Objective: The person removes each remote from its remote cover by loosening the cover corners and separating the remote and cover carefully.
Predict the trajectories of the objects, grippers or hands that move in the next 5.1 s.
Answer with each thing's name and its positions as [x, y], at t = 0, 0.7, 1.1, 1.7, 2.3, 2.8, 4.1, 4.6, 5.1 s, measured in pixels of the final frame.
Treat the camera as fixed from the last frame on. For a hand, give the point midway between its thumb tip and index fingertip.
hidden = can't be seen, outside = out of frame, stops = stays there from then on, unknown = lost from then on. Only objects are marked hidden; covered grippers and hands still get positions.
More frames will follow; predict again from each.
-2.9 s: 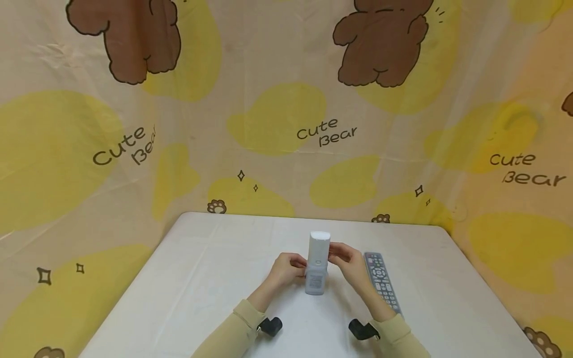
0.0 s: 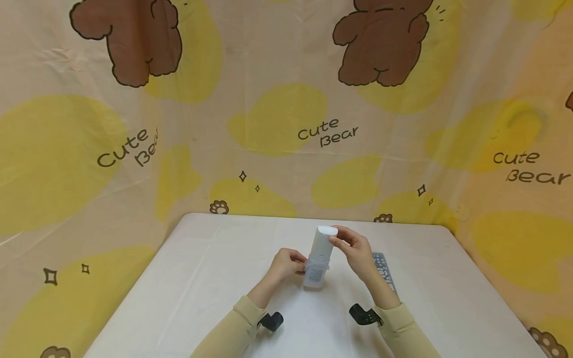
translucent silicone remote cover: [315, 273] [314, 272] [313, 272] [311, 273] [312, 274] [311, 276] [306, 274] [299, 260] [296, 254]
left hand: [302, 266] [301, 267] [299, 268] [297, 270] [297, 272] [295, 273] [295, 266] [289, 254] [286, 249]

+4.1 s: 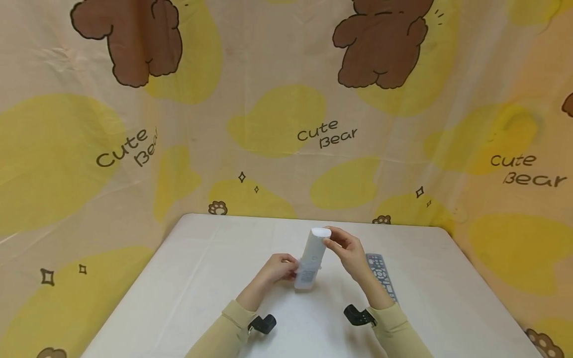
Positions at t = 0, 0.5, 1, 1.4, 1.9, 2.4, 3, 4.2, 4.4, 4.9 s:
translucent silicone remote cover: [305, 275] [298, 261] [295, 255] [293, 251] [292, 247] [291, 245] [289, 244] stops
left hand: [294, 267] [288, 255] [285, 250] [282, 247] [280, 244] [277, 241] [274, 238] [270, 236] stops
right hand: [320, 236] [325, 238] [327, 246] [326, 256] [326, 254] [324, 263] [322, 266] stops

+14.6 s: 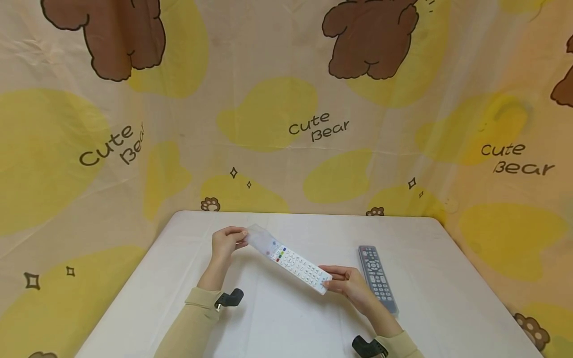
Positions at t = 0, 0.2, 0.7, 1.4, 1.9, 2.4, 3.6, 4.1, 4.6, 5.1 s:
white remote control: [299, 266] [299, 266] [300, 267] [298, 268] [298, 268] [300, 270] [317, 261] [309, 270] [293, 276] [283, 277]
translucent silicone remote cover: [261, 239] [260, 239] [260, 240] [259, 240] [259, 239] [259, 240] [248, 254] [254, 264] [257, 268] [255, 269]
left hand: [241, 232] [241, 232] [240, 231] [239, 232] [238, 232] [240, 233] [235, 238] [247, 245] [251, 248] [249, 252]
right hand: [318, 278] [318, 278] [318, 277] [318, 277] [318, 277] [321, 278] [326, 279] [315, 289] [297, 295] [287, 295]

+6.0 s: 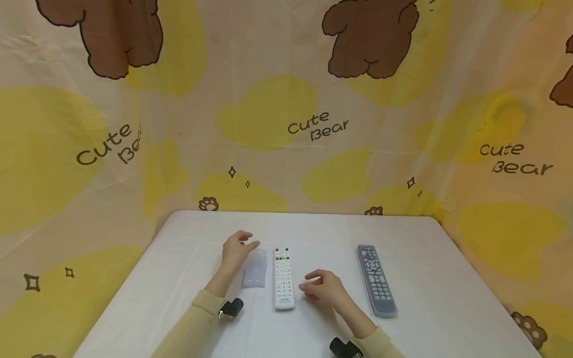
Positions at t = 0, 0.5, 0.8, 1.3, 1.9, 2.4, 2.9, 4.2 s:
dark gray remote in translucent cover: [376, 280] [376, 280] [376, 280] [376, 280] [377, 280] [377, 281] [377, 276] [370, 255]
left hand: [253, 240] [303, 239] [327, 251] [354, 274] [366, 283] [365, 283] [364, 278] [357, 260]
right hand: [300, 284] [359, 262] [381, 264] [383, 272] [382, 276] [381, 276] [381, 271] [374, 252]

